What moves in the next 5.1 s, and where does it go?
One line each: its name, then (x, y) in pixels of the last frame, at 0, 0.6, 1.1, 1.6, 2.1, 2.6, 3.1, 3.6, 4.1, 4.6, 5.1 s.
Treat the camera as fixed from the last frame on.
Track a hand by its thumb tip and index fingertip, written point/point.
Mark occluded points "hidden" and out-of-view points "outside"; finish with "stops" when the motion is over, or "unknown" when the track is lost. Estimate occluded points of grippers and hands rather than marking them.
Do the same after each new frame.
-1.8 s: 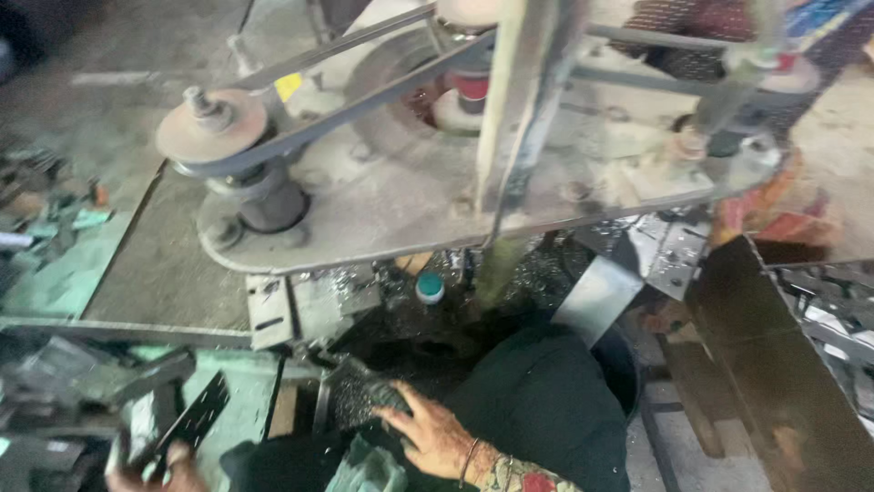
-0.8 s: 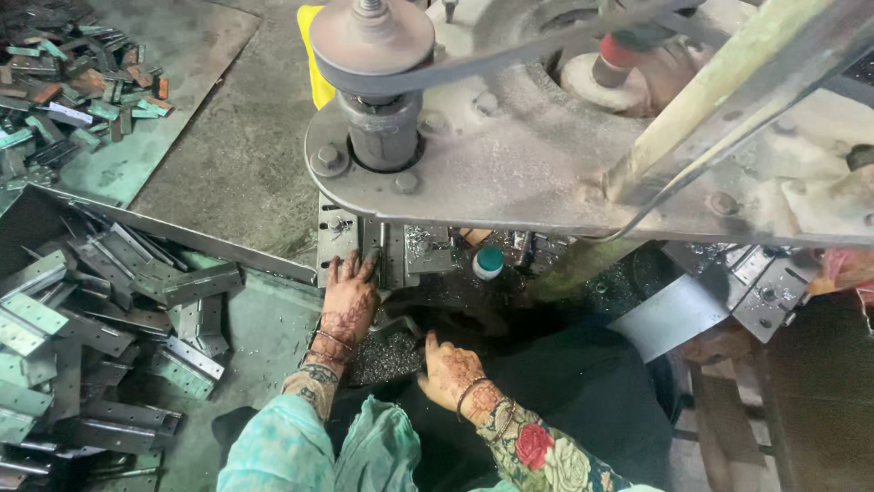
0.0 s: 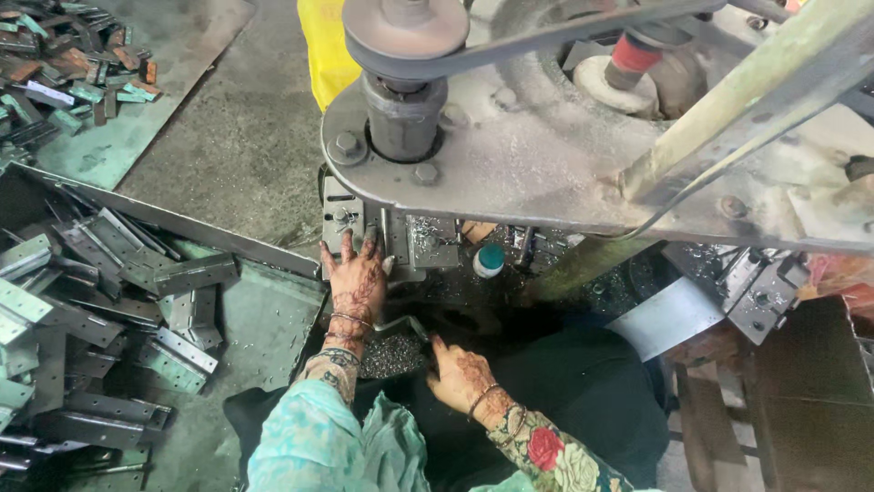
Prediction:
bent metal lever handle: (417, 327) (416, 328) (418, 338) (421, 348) (427, 349) (426, 342) (403, 330) (403, 330) (421, 343) (414, 330) (417, 344)
steel hinge with holes: (385, 239) (387, 235) (387, 226) (385, 229) (390, 241) (392, 258) (419, 273) (384, 237) (391, 246) (386, 232) (385, 228)
left hand: (386, 263)/(381, 242) (381, 261)/(383, 234) (381, 261)/(383, 233) (380, 242)/(380, 223) (394, 286)/(385, 261) (384, 300)/(389, 273) (372, 274)/(372, 253) (385, 300)/(382, 257) (378, 291)/(386, 259) (389, 264)/(380, 242) (383, 266)/(379, 247)
right hand: (431, 379)/(436, 336) (429, 378)/(435, 342) (432, 389)/(439, 342) (435, 409)/(439, 357) (440, 392)/(444, 345) (435, 386)/(440, 344) (443, 285)/(452, 257) (404, 301)/(394, 266) (437, 401)/(444, 350) (433, 379)/(439, 338) (432, 398)/(438, 351)

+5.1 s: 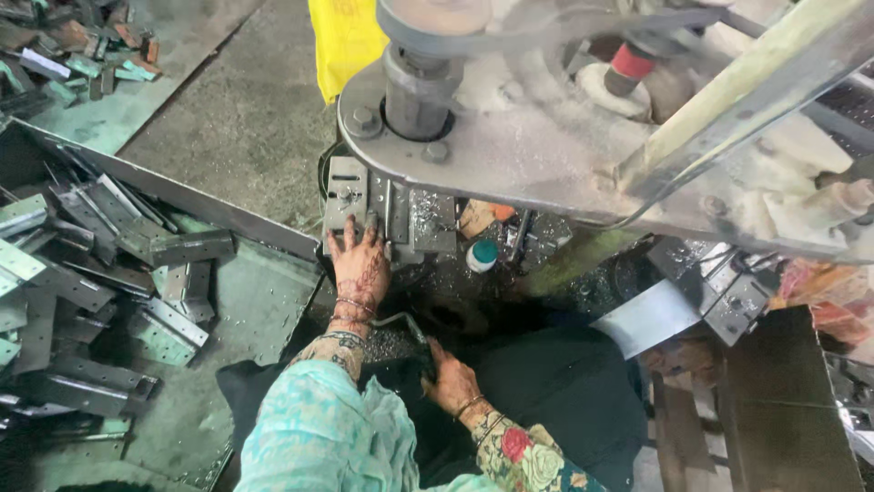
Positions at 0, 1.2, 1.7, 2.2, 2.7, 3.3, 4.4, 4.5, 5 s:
bent metal lever handle: (414, 327) (409, 323) (396, 327) (384, 332) (379, 330) (392, 326) (403, 316) (402, 313) (404, 327)
steel hinge with holes: (389, 213) (381, 199) (375, 191) (375, 191) (375, 191) (375, 191) hidden hidden hidden
steel hinge with holes: (168, 332) (168, 332) (168, 332) (168, 332) (147, 343) (309, 268) (383, 221) (380, 215) (381, 212)
left hand: (383, 252)/(381, 233) (383, 230)/(382, 206) (329, 253)/(317, 235) (217, 370)/(186, 362) (197, 347)/(179, 338) (326, 293)/(327, 268) (383, 265)/(380, 260) (386, 255)/(382, 248) (380, 246)/(380, 237)
right hand: (423, 382)/(432, 337) (425, 378)/(429, 332) (426, 363)/(430, 328) (429, 357)/(431, 321) (426, 362)/(425, 325) (417, 364)/(417, 327) (425, 368)/(426, 324) (424, 363)/(426, 323) (420, 375)/(425, 329)

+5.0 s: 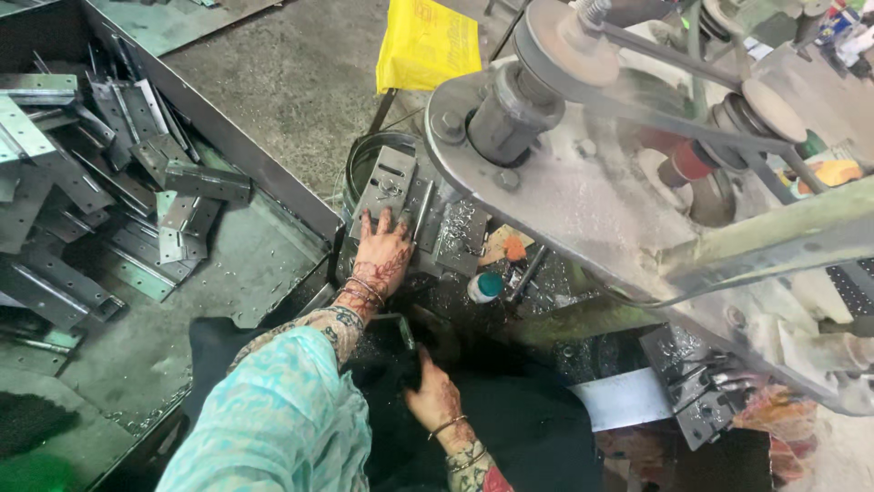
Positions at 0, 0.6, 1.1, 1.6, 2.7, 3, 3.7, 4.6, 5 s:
steel hinge with holes: (422, 215) (428, 204) (425, 201) (420, 216) (449, 263) (419, 240) (423, 229) (424, 213) (425, 206)
left hand: (406, 246)/(407, 237) (414, 243)/(415, 225) (415, 232)/(413, 210) (407, 261)/(402, 245) (401, 250)/(407, 224) (385, 260)/(398, 227) (409, 269)/(413, 243) (410, 252)/(408, 238) (417, 235)/(418, 226)
right hand: (403, 384)/(420, 339) (400, 387)/(416, 345) (396, 395)/(414, 352) (407, 378)/(421, 336) (457, 292)/(471, 273) (410, 290)/(417, 258) (400, 394)/(423, 345) stops

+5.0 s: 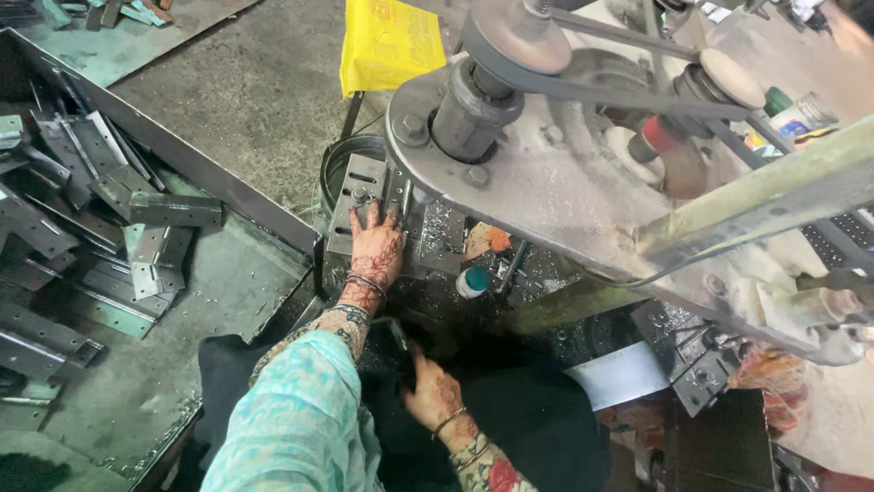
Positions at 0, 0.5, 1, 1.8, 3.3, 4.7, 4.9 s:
steel hinge with holes: (407, 205) (409, 194) (405, 184) (405, 194) (405, 194) hidden hidden
steel hinge with holes: (117, 310) (117, 310) (117, 310) (111, 295) (401, 271) (396, 217) (396, 212)
left hand: (402, 235)/(402, 226) (397, 246)/(398, 222) (399, 236)/(396, 221) (179, 287)/(146, 273) (405, 323)/(428, 300) (390, 252)/(392, 237) (387, 256)/(389, 243)
right hand: (401, 390)/(414, 342) (407, 376)/(418, 332) (397, 400)/(411, 351) (415, 373)/(419, 332) (406, 371)/(412, 332) (399, 390)/(412, 345) (399, 397)/(412, 353)

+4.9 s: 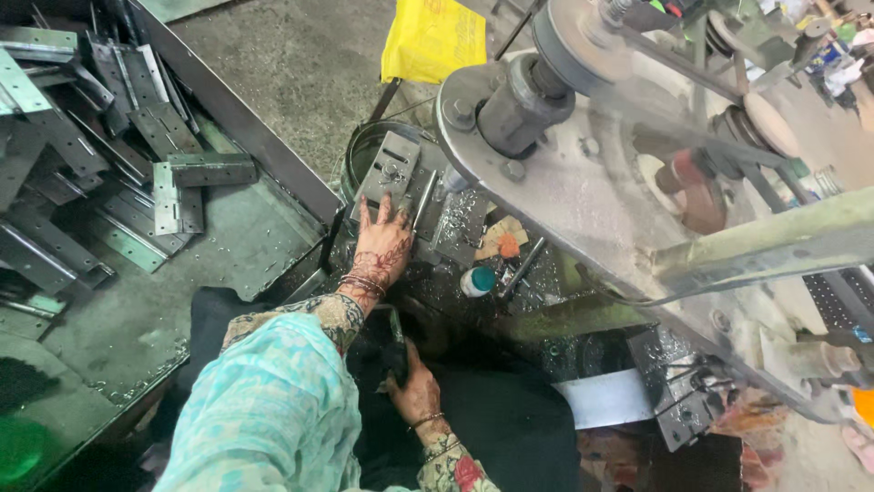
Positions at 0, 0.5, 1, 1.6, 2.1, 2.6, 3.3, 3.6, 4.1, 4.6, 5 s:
steel hinge with holes: (425, 201) (427, 190) (431, 184) (427, 187) (414, 236) (420, 293) (415, 236) (424, 226) (426, 221) (423, 223) (422, 206)
left hand: (402, 245)/(405, 233) (409, 223)/(419, 205) (415, 226)/(416, 200) (411, 214)/(416, 190) (388, 282)/(392, 266) (388, 285)/(404, 260) (396, 247)/(404, 207) (402, 270)/(412, 243) (407, 262)/(411, 240) (408, 259)/(409, 239) (404, 248)/(408, 236)
right hand: (388, 385)/(407, 345) (388, 385)/(407, 340) (401, 361)/(417, 326) (386, 378)/(405, 333) (398, 362)/(416, 327) (425, 335)/(439, 308) (424, 281)/(423, 259) (416, 321)/(425, 289) (406, 366)/(422, 324) (389, 384)/(413, 340) (393, 378)/(413, 327)

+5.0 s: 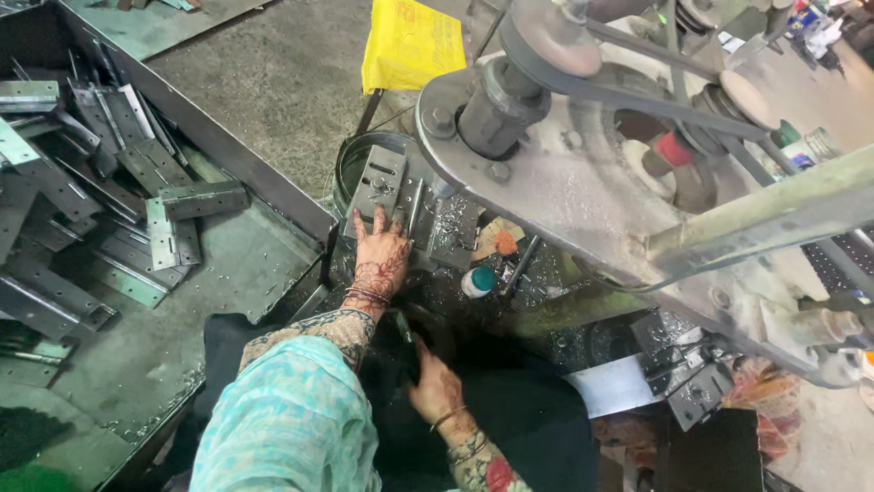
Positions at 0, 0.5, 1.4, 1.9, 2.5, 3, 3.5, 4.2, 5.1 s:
bent metal lever handle: (403, 327) (404, 320) (401, 333) (400, 330) (394, 316) (394, 318) (401, 323) (416, 315) (416, 316)
steel hinge with holes: (414, 212) (418, 203) (420, 198) (425, 194) (425, 194) (425, 194) (425, 194) (425, 194) hidden
steel hinge with holes: (172, 234) (172, 234) (172, 234) (172, 234) (172, 234) (161, 237) (230, 314) (286, 235) (440, 226)
left hand: (400, 256)/(403, 243) (403, 239)/(405, 228) (413, 236)/(408, 211) (381, 245)/(378, 226) (198, 281)/(175, 265) (186, 260)/(161, 236) (220, 332)/(221, 293) (259, 243)/(237, 208) (417, 267)/(423, 247)
right hand: (402, 386)/(417, 333) (408, 375)/(420, 333) (406, 383)/(419, 340) (404, 385)/(418, 337) (414, 368)/(420, 332) (409, 373)/(417, 331) (416, 376)/(424, 337) (426, 365)/(436, 330) (422, 368)/(439, 326)

